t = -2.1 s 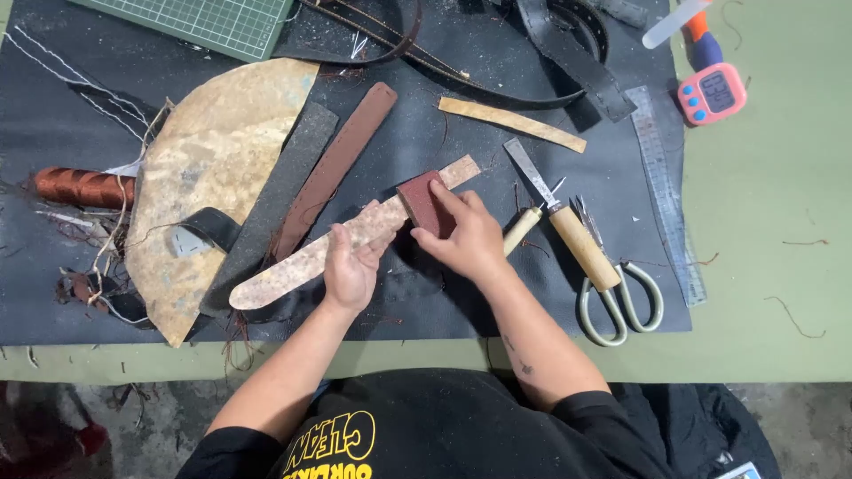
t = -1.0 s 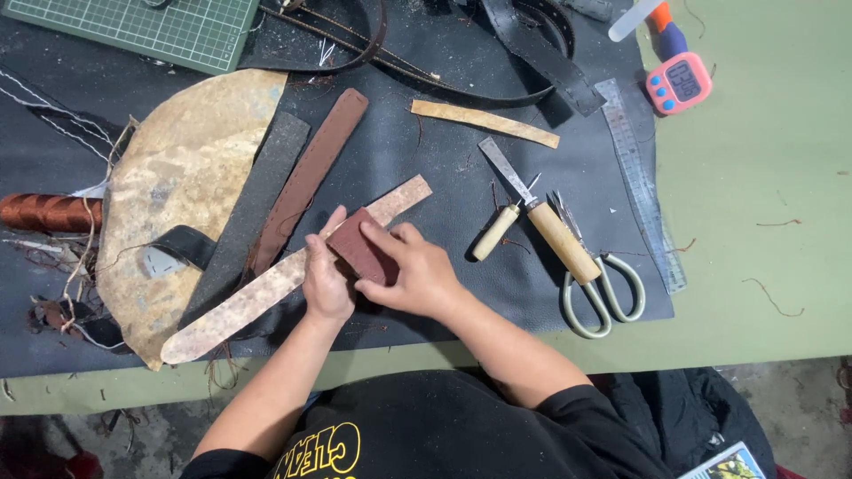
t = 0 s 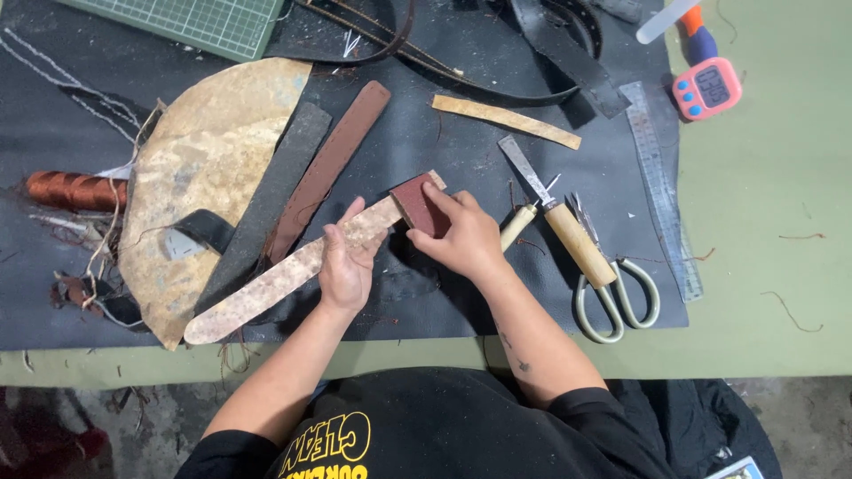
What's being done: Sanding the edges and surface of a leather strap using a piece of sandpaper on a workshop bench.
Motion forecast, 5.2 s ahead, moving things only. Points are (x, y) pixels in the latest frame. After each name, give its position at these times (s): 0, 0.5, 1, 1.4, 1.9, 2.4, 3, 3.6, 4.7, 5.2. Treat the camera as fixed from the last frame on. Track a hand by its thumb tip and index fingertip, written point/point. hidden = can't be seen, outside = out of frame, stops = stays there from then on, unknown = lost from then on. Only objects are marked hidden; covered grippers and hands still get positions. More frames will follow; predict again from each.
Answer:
folded reddish-brown sandpaper: (421, 206) (419, 206) (405, 217) (415, 206) (402, 221) (380, 239) (406, 215) (400, 218) (400, 219) (420, 204)
right hand: (413, 236)/(426, 187) (411, 237)/(425, 184) (397, 252)/(408, 195) (408, 239)/(421, 187) (398, 256)/(407, 198) (382, 280)/(385, 218) (401, 250)/(410, 193) (398, 257)/(407, 198) (396, 254)/(401, 197) (415, 238)/(427, 183)

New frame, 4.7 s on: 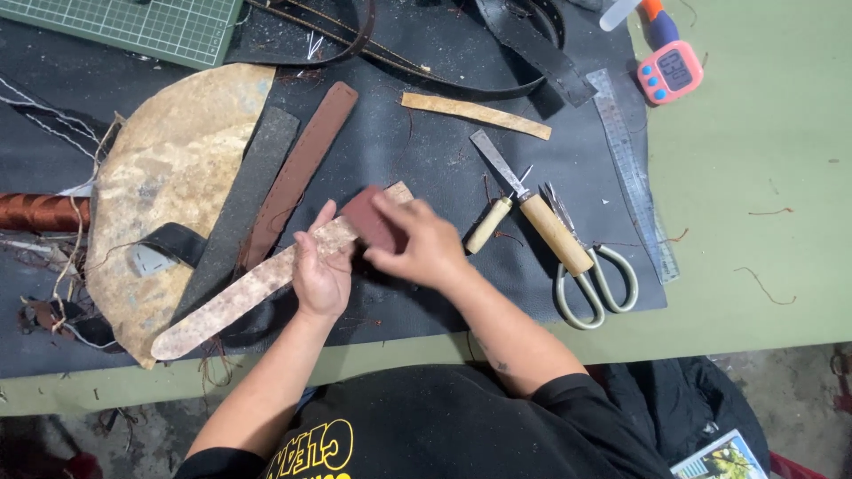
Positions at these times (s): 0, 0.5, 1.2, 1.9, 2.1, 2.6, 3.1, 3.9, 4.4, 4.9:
folded reddish-brown sandpaper: (374, 221) (394, 205) (362, 236) (365, 234) (366, 231) (387, 213) (390, 210) (380, 219) (387, 211) (372, 228)
right hand: (372, 256)/(374, 198) (390, 239)/(399, 183) (361, 277)/(360, 211) (362, 276)/(368, 211) (363, 268)/(364, 205) (381, 243)/(389, 187) (383, 242)/(395, 186) (375, 252)/(384, 194) (381, 243)/(391, 187) (368, 266)/(373, 202)

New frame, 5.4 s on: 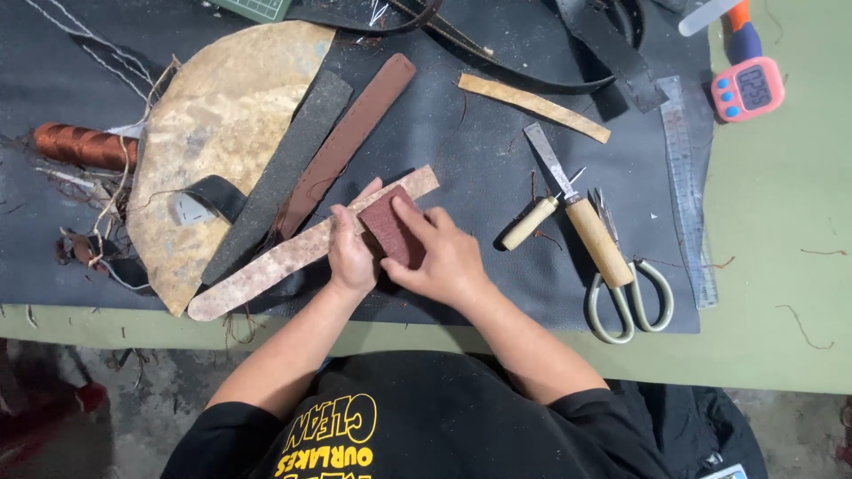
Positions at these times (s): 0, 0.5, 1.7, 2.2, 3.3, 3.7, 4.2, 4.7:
mottled tan leather strap with rounded tip: (313, 245) (318, 243) (328, 238) (341, 218) (336, 224) (334, 225) (324, 231) (319, 231)
folded reddish-brown sandpaper: (394, 226) (471, 169) (478, 183) (513, 169) (417, 204) (413, 202) (429, 198) (424, 200)
left hand: (335, 207)/(382, 178) (329, 206)/(379, 180) (390, 213)/(391, 188) (343, 207)/(388, 193) (356, 204)/(379, 174) stops
right hand: (389, 266)/(396, 202) (471, 194)/(482, 147) (503, 208)/(455, 157) (530, 182)/(490, 150) (402, 236)/(425, 175) (398, 235)/(419, 177) (415, 222)/(438, 169) (410, 229)/(433, 170)

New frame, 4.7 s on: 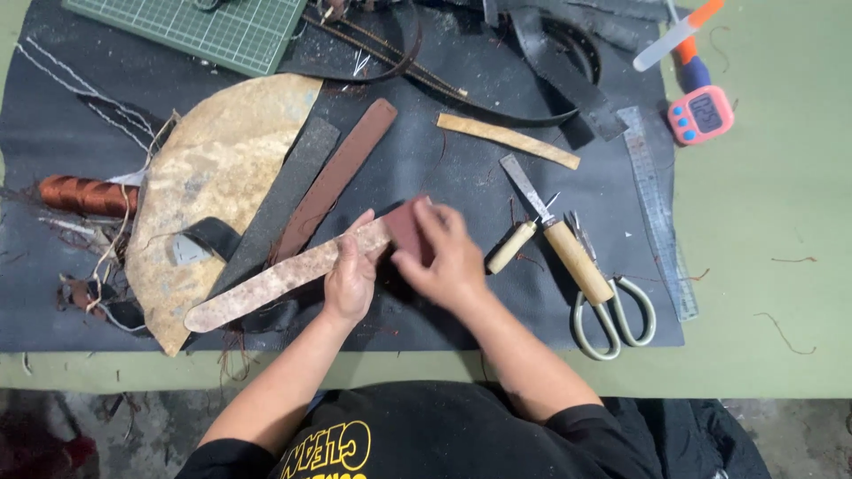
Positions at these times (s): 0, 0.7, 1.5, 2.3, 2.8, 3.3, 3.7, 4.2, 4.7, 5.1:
mottled tan leather strap with rounded tip: (311, 265) (313, 266) (309, 267) (290, 276) (283, 279) stops
folded reddish-brown sandpaper: (410, 230) (419, 226) (418, 226) (414, 232) (389, 252) (401, 238) (405, 235) (400, 241) (385, 252) (391, 245)
right hand: (398, 258)/(416, 203) (410, 249)/(427, 198) (408, 246)/(424, 196) (405, 256)/(420, 202) (382, 286)/(390, 225) (392, 269)/(403, 210) (397, 262)/(409, 206) (390, 270)/(401, 211) (380, 288)/(384, 227) (385, 278)/(390, 216)

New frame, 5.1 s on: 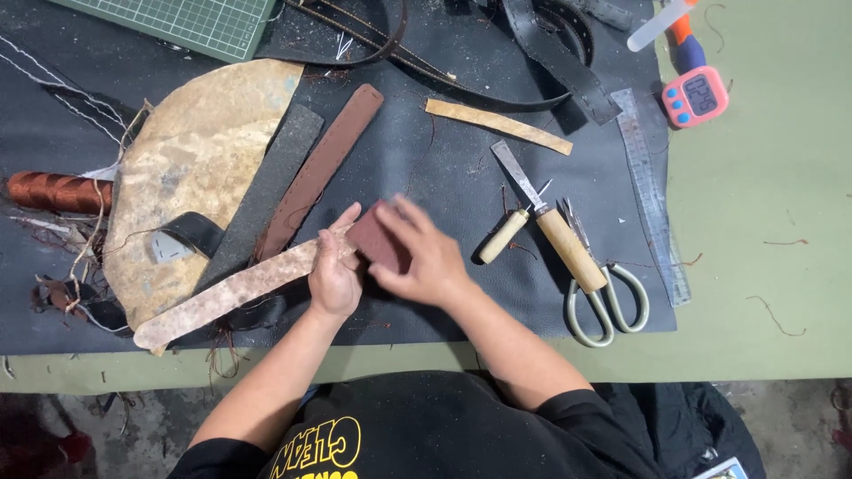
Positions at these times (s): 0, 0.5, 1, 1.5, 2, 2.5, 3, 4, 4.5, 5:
mottled tan leather strap with rounded tip: (264, 278) (275, 273) (309, 256) (347, 233) (342, 241) (348, 248) (355, 243) (364, 224) (356, 228) (352, 227)
folded reddish-brown sandpaper: (378, 238) (410, 210) (426, 199) (441, 195) (390, 229) (420, 208) (393, 234) (396, 225) (374, 243) (370, 246)
left hand: (319, 229)/(356, 202) (325, 232)/(358, 201) (338, 237)/(358, 206) (325, 233)/(349, 202) (340, 233)/(360, 205) (382, 235)/(391, 229) (374, 230)/(375, 227) (322, 228)/(350, 197) (320, 234)/(351, 204) (315, 235)/(350, 202)
right hand: (373, 273)/(377, 209) (423, 233)/(412, 189) (441, 221)/(428, 181) (414, 217)/(465, 162) (379, 262)/(389, 208) (406, 233)/(423, 184) (381, 265)/(392, 208) (384, 250)/(397, 201) (366, 280)/(373, 223) (366, 285)/(368, 228)

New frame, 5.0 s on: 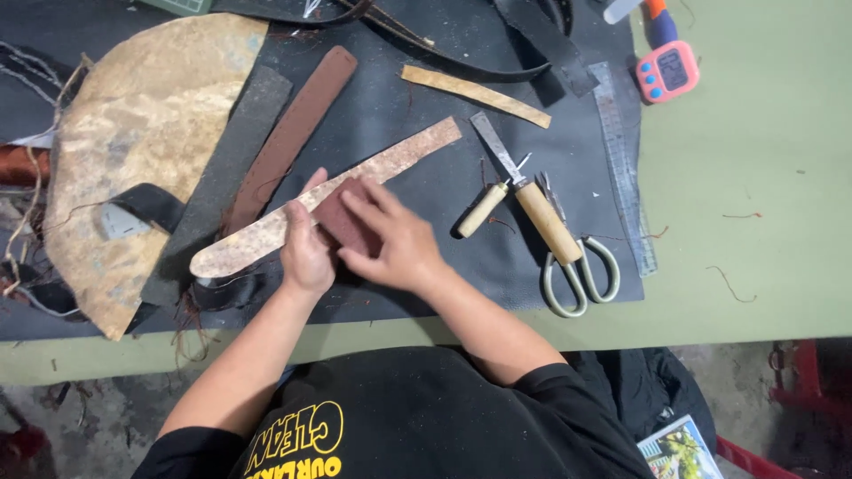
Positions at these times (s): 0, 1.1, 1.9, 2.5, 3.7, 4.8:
mottled tan leather strap with rounded tip: (326, 197) (329, 200) (330, 198) (330, 200) (349, 201) (350, 208)
folded reddish-brown sandpaper: (346, 217) (381, 190) (389, 182) (349, 212) (378, 194) (387, 196)
left hand: (286, 204)/(323, 170) (287, 204)/(323, 171) (291, 204)/(326, 170) (292, 205)/(327, 174) (352, 213)/(345, 197) (353, 217)/(351, 204)
right hand: (343, 258)/(344, 197) (372, 218)/(380, 168) (379, 208)/(390, 161) (343, 248)/(345, 191) (365, 228)/(376, 166) (376, 231)/(385, 174)

